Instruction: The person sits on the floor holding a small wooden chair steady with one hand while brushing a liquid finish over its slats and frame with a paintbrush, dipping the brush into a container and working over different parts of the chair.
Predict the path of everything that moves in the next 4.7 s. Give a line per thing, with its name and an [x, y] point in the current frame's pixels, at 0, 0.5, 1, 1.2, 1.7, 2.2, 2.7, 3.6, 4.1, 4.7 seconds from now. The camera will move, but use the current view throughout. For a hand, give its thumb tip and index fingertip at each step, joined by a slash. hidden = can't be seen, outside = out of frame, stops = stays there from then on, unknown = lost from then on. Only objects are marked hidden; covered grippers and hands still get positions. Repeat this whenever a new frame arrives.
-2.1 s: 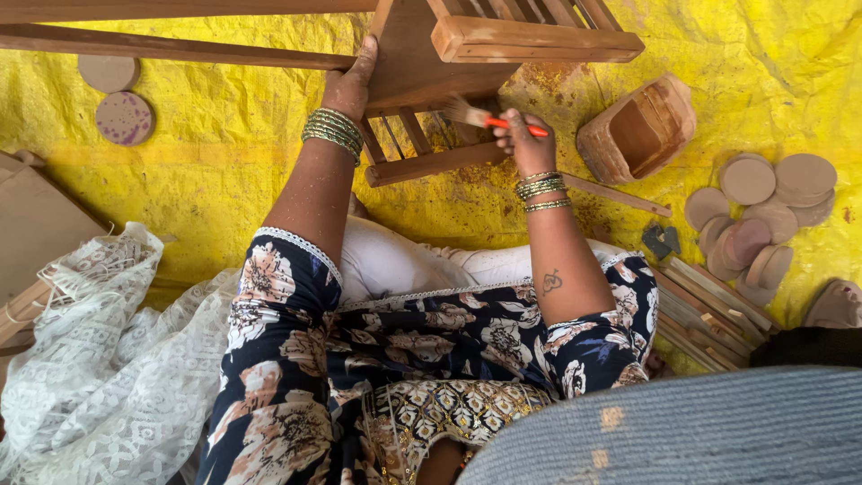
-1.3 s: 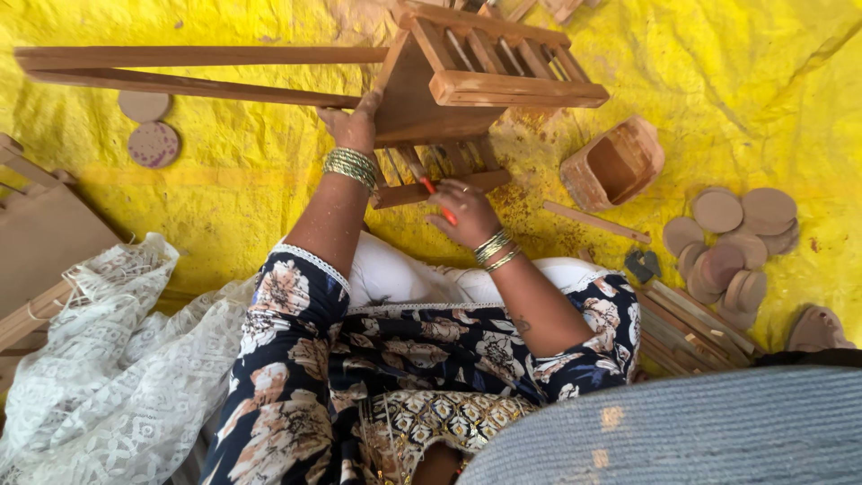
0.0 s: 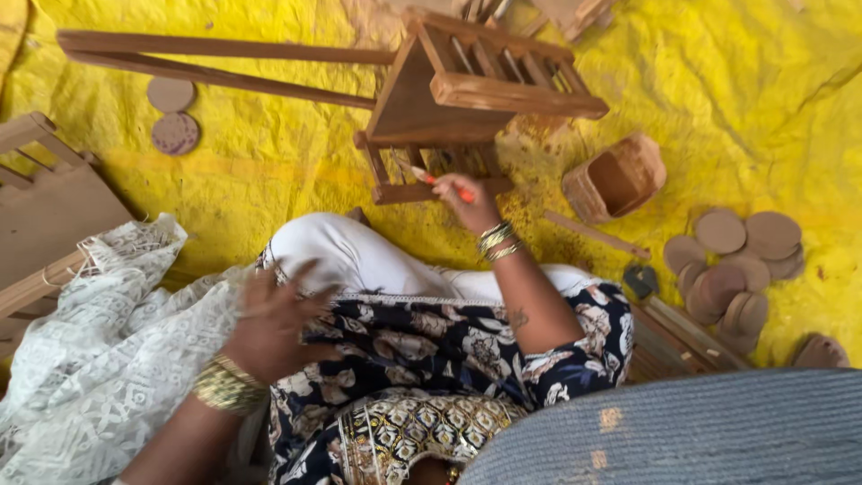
small slatted wooden chair frame: [408, 100] [408, 100] [408, 100] [404, 106] [410, 111] [412, 110] [410, 111] [410, 111] [413, 112] [421, 113]
orange-handled paintbrush: [434, 181] [504, 173] [485, 176] [462, 178] [470, 169] [487, 175] [492, 180] [528, 196] [435, 213] [441, 207]
left hand: [338, 355]/[341, 282] [316, 243]/[308, 235] [406, 130]/[397, 120] [354, 107]/[332, 109] [323, 94]/[312, 90] [329, 96]/[314, 92] [325, 97]/[314, 92] [326, 98]/[313, 91] [329, 99]/[316, 93] [339, 96]/[324, 92]
right hand: [443, 186]/[435, 182] [511, 170]/[512, 168] [488, 182]/[497, 173] [469, 189]/[474, 179] [476, 188]/[478, 178] [490, 187]/[492, 180] [504, 181]/[504, 178] [519, 194]/[515, 197] [444, 223]/[441, 214] [449, 226]/[446, 217]

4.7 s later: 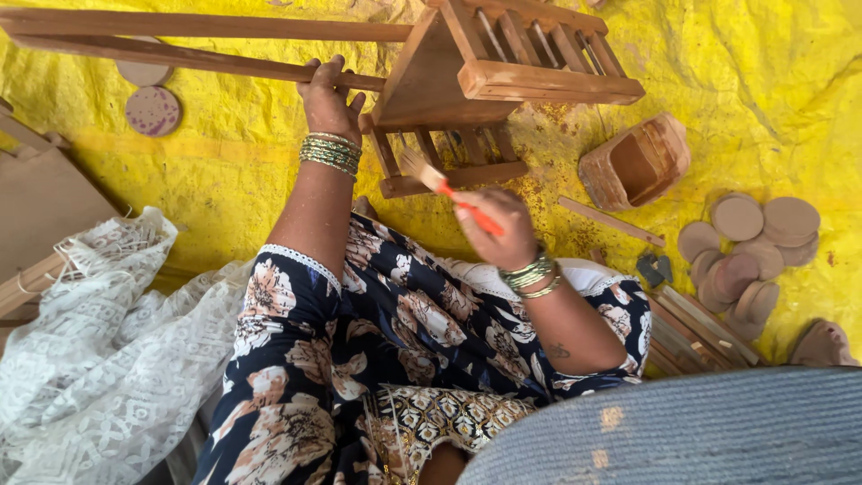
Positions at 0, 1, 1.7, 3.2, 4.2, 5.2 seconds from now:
orange-handled paintbrush: [448, 193] [447, 207] [447, 183] [443, 158] [418, 166] [454, 169]
right hand: [458, 213]/[455, 203] [452, 213]/[447, 210] [452, 179]/[450, 180] [450, 172]/[443, 160] [438, 175]/[432, 168] [489, 161]/[476, 164]

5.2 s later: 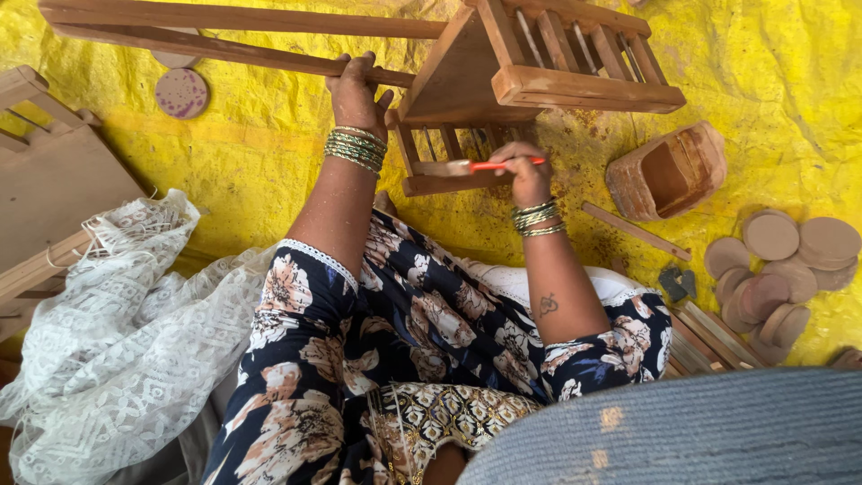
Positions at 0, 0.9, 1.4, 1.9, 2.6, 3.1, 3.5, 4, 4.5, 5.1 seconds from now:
small slatted wooden chair frame: [454, 84] [453, 81] [453, 80] [458, 81] [473, 74] [479, 73] [485, 67] [492, 64] [493, 60] [472, 75]
orange-handled paintbrush: [475, 166] [503, 162] [509, 162] [455, 155] [469, 159] [483, 159] [499, 145] [515, 146] [526, 152] [510, 148]
left hand: [364, 61]/[344, 52] [363, 59]/[345, 52] [363, 59]/[346, 52] [369, 57]/[349, 52] [384, 51]/[366, 46] [390, 48]/[370, 40] [398, 42]/[378, 33] [390, 39]/[397, 29] [401, 49]/[379, 39] [400, 68]/[363, 64]
right hand: [512, 159]/[498, 162] [537, 156]/[523, 155] [546, 155]/[535, 155] [483, 167]/[472, 163] [499, 153]/[488, 153] [522, 149]/[505, 148] [536, 147]/[522, 144] [539, 148]/[530, 142] [547, 147]/[543, 150] [529, 142]/[523, 145]

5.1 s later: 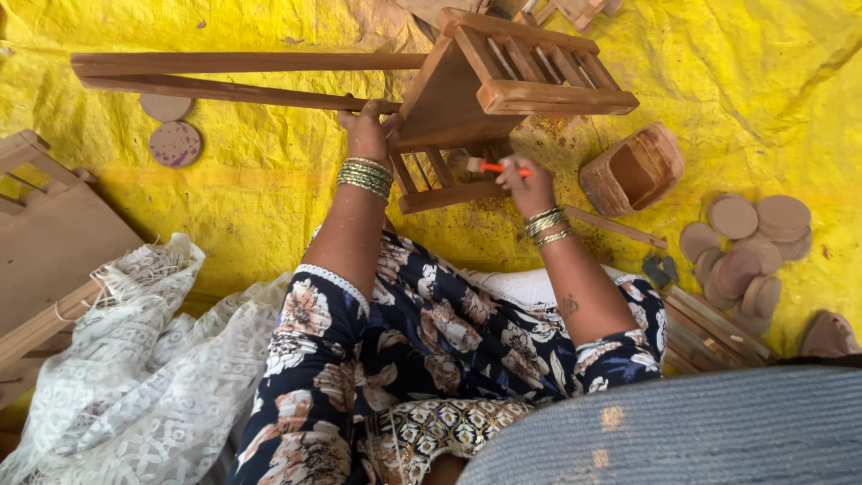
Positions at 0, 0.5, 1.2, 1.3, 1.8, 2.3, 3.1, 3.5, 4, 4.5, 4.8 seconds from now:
small slatted wooden chair frame: [444, 105] [421, 111] [405, 109] stops
orange-handled paintbrush: [488, 167] [503, 179] [501, 177] [519, 179] [497, 164] [514, 157] [519, 139] [563, 134] [458, 141] [562, 137] [430, 151]
right hand: [505, 160]/[499, 164] [505, 186]/[505, 183] [511, 170]/[511, 177] [533, 161]/[526, 170] [499, 172]/[499, 162] [511, 161]/[513, 154] [524, 154]/[521, 137] [570, 144]/[565, 136] [492, 166]/[484, 145] [568, 136]/[561, 132] [458, 175]/[451, 155]

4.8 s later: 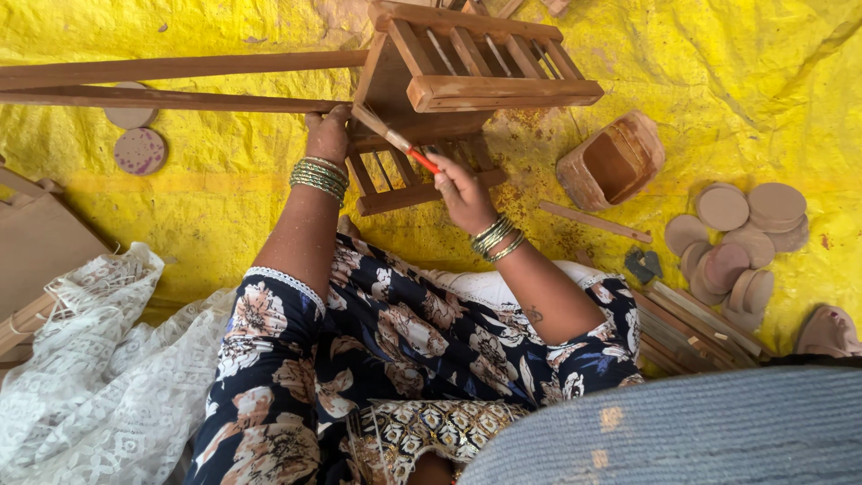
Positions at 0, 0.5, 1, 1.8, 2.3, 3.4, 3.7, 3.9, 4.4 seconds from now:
orange-handled paintbrush: [407, 148] [504, 130] [473, 133] [522, 132] [427, 148] [506, 141] [456, 144] [412, 175] [480, 135]
right hand: [437, 172]/[429, 151] [495, 143]/[505, 127] [479, 150]/[478, 132] [517, 142]/[524, 124] [442, 175]/[437, 148] [504, 153]/[514, 140] [455, 163]/[459, 141] [423, 191]/[410, 170] [478, 150]/[481, 137]

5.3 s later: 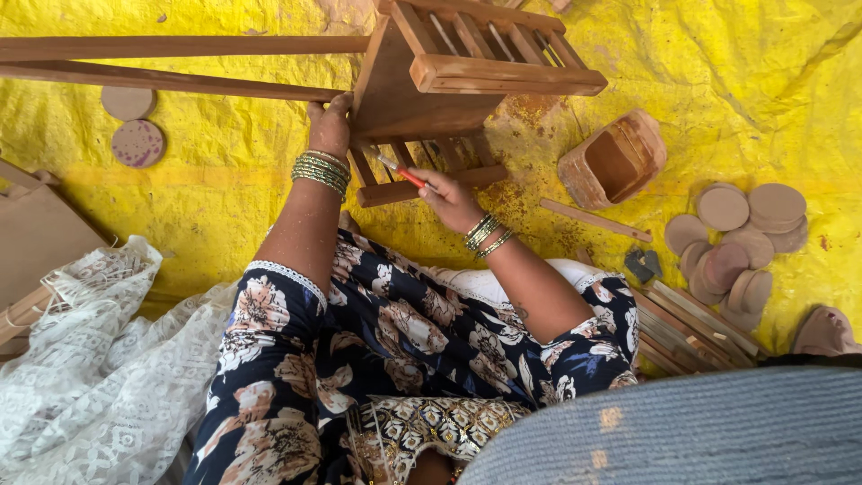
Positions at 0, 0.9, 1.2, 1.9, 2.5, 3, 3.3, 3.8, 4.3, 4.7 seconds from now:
orange-handled paintbrush: [404, 172] [484, 122] [464, 127] [427, 132] [453, 125] [466, 115] [429, 168] [433, 137] [428, 125] [486, 141]
left hand: [346, 98]/[333, 94] [336, 90]/[331, 92] [338, 87]/[331, 90] stops
right hand: [420, 181]/[413, 158] [483, 137]/[495, 113] [461, 143]/[464, 120] [435, 159]/[430, 130] [453, 149]/[459, 119] [470, 148]/[475, 118] [453, 187]/[443, 168] [451, 174]/[443, 150] [445, 170]/[438, 142] [501, 164]/[498, 149]

